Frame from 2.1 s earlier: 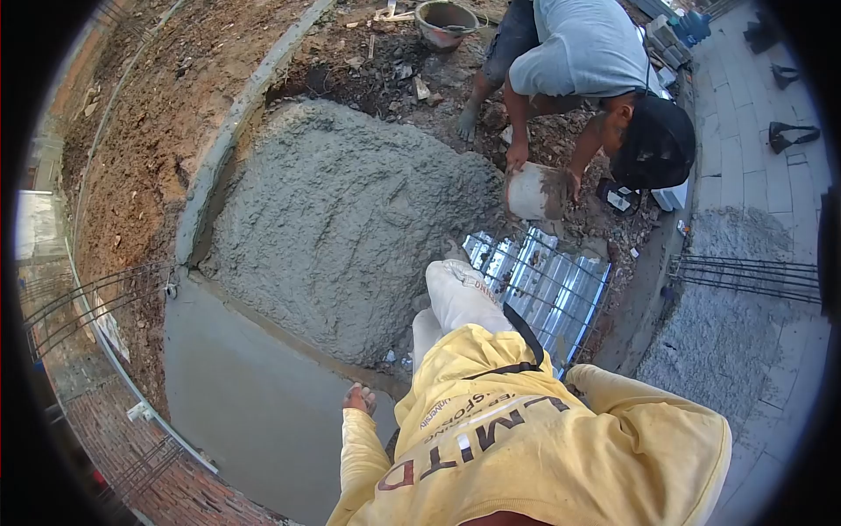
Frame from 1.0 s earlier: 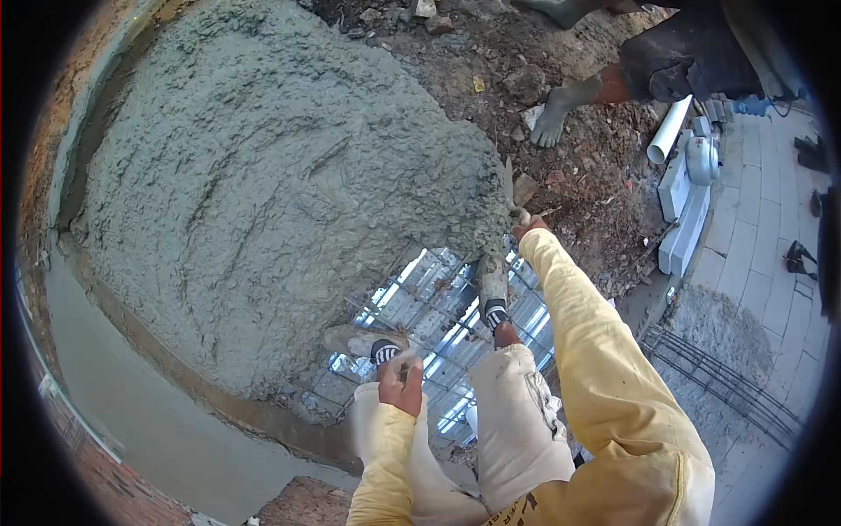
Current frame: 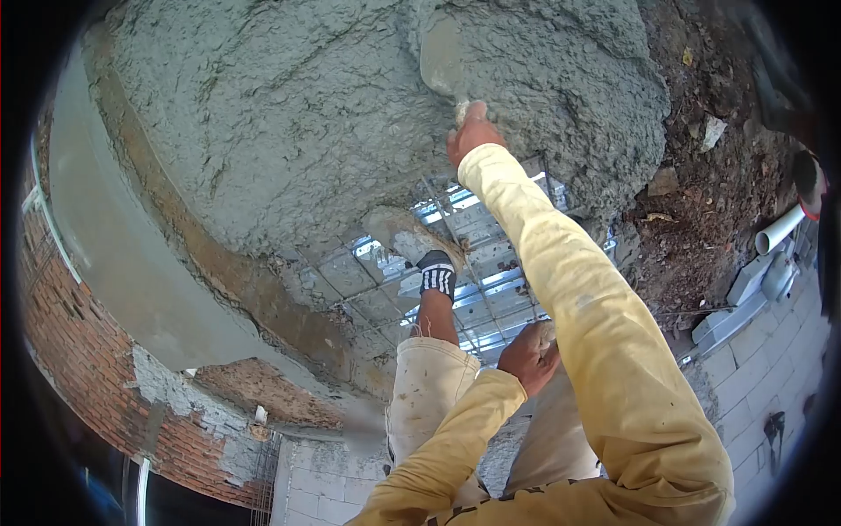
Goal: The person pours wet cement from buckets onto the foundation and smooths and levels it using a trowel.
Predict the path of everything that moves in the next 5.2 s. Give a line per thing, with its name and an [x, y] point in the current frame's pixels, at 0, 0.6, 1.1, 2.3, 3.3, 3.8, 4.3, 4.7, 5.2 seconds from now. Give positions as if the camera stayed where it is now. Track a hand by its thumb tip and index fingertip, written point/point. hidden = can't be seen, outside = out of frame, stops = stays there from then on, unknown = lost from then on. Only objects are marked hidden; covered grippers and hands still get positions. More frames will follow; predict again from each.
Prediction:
steel cement trowel: [444, 63] [295, 168] outside [316, 127] [569, 69] [591, 139] [579, 177] [550, 173] [409, 213]
left hand: [564, 344]/[558, 327] [551, 338]/[548, 318] [537, 334]/[533, 314] [487, 292]/[485, 281] [496, 284]/[484, 276] [460, 245]/[452, 249] [425, 203]/[426, 212] [397, 208]/[403, 206] [393, 208]/[404, 205]
right hand: [459, 133]/[477, 122] [349, 197]/[359, 173] [463, 36]/[493, 29] [364, 180]/[372, 153] [594, 127]/[603, 111] [604, 219]/[609, 197] [577, 252]/[587, 239] [543, 252]/[553, 235] [464, 215]/[452, 194]

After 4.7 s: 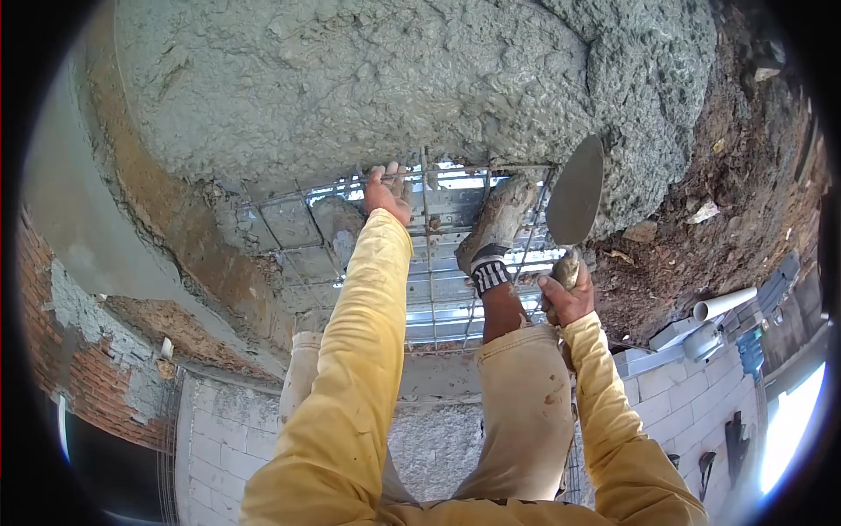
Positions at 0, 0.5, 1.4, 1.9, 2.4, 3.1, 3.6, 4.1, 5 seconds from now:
steel cement trowel: [576, 201] [393, 178] [393, 165] [400, 166] [579, 254] [548, 428] [474, 473] [551, 455] [690, 378]
white bucket with orange rim: hidden hidden hidden hidden hidden [822, 252] [822, 252] [822, 252] [822, 277]
left hand: [379, 168]/[385, 167] [373, 166]/[384, 164] [387, 165]/[391, 162] [377, 163]/[385, 162] [292, 250]/[294, 249] [220, 299]/[220, 287] [201, 261]/[202, 239] [765, 366]/[762, 296] [819, 281]/[809, 298]
right hand: [541, 277]/[553, 262] [457, 202]/[449, 173] [447, 196]/[444, 174] [452, 193]/[446, 171] [569, 279]/[578, 255] [533, 444]/[546, 434] [452, 500]/[463, 495] [527, 472]/[537, 467] [670, 408]/[674, 403]

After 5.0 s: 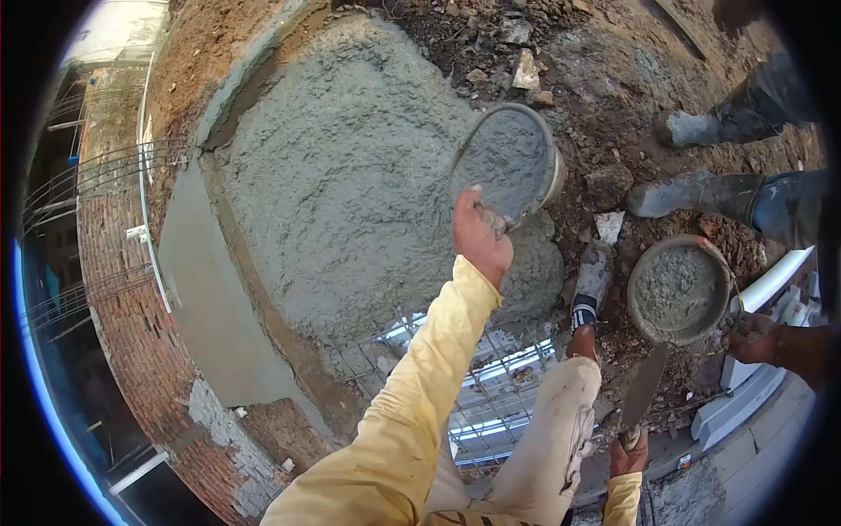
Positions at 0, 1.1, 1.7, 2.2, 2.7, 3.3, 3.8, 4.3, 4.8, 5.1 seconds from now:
steel cement trowel: [641, 392] hidden [341, 269] [254, 358] [295, 295] [387, 151] [635, 302] [646, 415] [639, 475] [632, 471]
white bucket with orange rim: [506, 164] [405, 380] [322, 340] [259, 366] [308, 309] [357, 248] [522, 87] outside stops
orange bucket with green handle: [678, 289] [678, 289] [678, 289] [678, 289] [678, 289] [678, 289] [678, 289] [678, 289] [680, 285] [620, 278]
left hand: [475, 186]/[476, 212] [269, 435]/[273, 448] [280, 368]/[291, 367] [274, 391]/[269, 385] [281, 348]/[292, 340] [272, 287]/[280, 302] [556, 23]/[541, 42] [700, 257]/[687, 230] [717, 339]/[712, 324] [648, 365]/[637, 353]
right hand: [618, 437]/[626, 429] [499, 336]/[499, 339] [347, 298]/[353, 298] [230, 349]/[231, 335] [261, 283]/[264, 270] [400, 198]/[411, 185] [609, 362]/[615, 343] [614, 445]/[627, 437] [602, 489]/[603, 487] [595, 489]/[599, 488]

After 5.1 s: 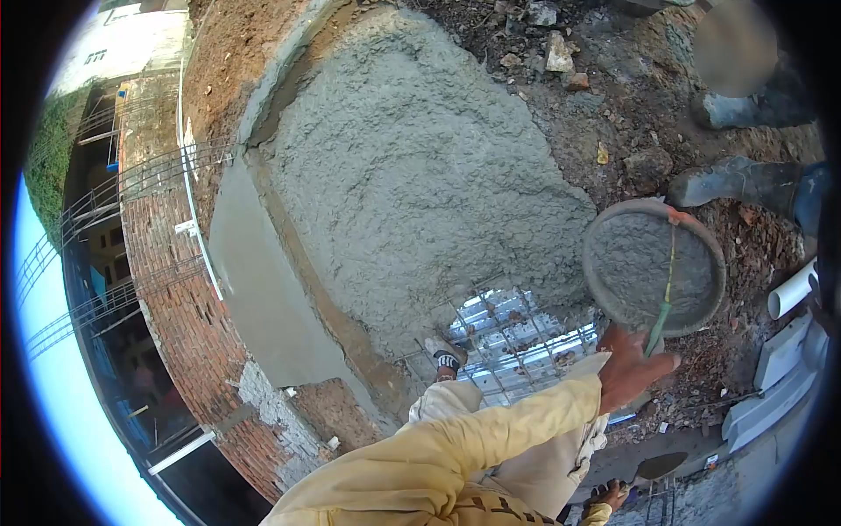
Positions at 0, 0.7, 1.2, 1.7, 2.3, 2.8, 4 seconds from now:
steel cement trowel: [657, 467] [533, 277] [534, 267] [327, 213] [355, 248] [611, 162] hidden
orange bucket with green handle: [653, 268] [408, 333] [490, 337] [366, 293] [370, 257] [443, 263] [635, 24]
left hand: [669, 361]/[661, 347] [376, 377]/[377, 388] [373, 371]/[378, 379] [325, 337]/[335, 339] [338, 310]/[352, 302] [348, 286]/[354, 309] [434, 354]/[427, 329]
right hand: [619, 481]/[624, 480] [535, 316]/[534, 315] [553, 310]/[549, 314] [347, 256]/[361, 242] [326, 239]/[340, 212] [606, 232]/[609, 219] [625, 460]/[639, 453]

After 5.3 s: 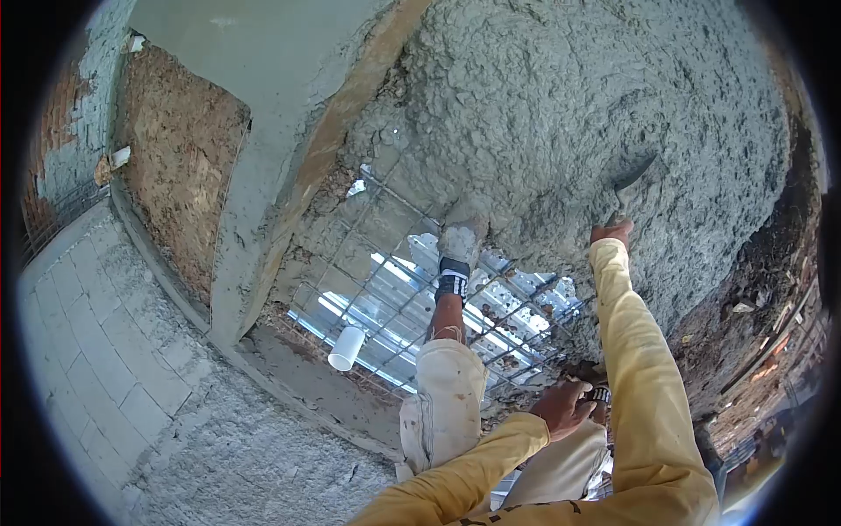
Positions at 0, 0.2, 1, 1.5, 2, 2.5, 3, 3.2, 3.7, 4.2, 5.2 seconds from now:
steel cement trowel: [633, 178] [556, 158] [660, 114] [486, 116] outside [425, 80] [525, 29] [630, 73] [696, 238] [649, 299] [662, 300]
left hand: [591, 404]/[587, 386] [594, 402]/[595, 388] [593, 390]/[588, 373] [596, 392]/[598, 376] [595, 386]/[588, 370] [595, 397]/[593, 378] [584, 396]/[582, 379] [593, 391]/[587, 376] [577, 388]/[570, 376] [575, 386]/[568, 376] [543, 405]/[528, 390]
right hand: [597, 228]/[619, 225] [545, 214]/[569, 200] [627, 163]/[649, 165] [511, 176]/[519, 160] [579, 55]/[585, 42] [467, 155]/[473, 128] [534, 93]/[551, 86] [612, 120]/[629, 122] [666, 250]/[666, 262] [619, 302]/[611, 311] [640, 349]/[646, 343]

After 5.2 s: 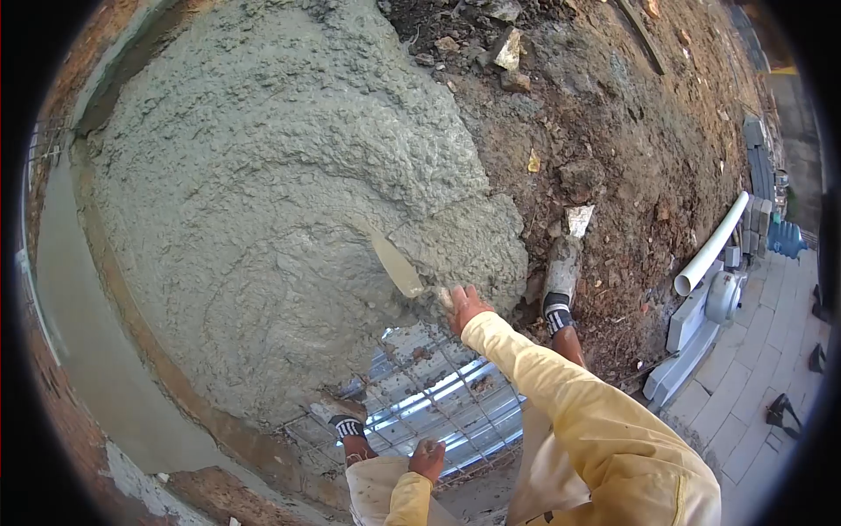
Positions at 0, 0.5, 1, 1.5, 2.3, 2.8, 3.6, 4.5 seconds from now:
steel cement trowel: [398, 267] [346, 116] [361, 58] [432, 202] [463, 197] [426, 168] [246, 362] [516, 291]
left hand: [444, 444]/[433, 440] [457, 423]/[451, 421] [454, 431]/[450, 429] [473, 425]/[467, 422] [466, 436]/[461, 432] [456, 436]/[451, 431] [430, 457]/[427, 450] [431, 455]/[428, 447]
right hand: [452, 312]/[455, 294] [383, 147]/[387, 135] [406, 90]/[415, 77] [504, 193]/[486, 188] [524, 223]/[520, 212] [472, 216]/[475, 195] [288, 362]/[286, 346] [488, 330]/[504, 323]

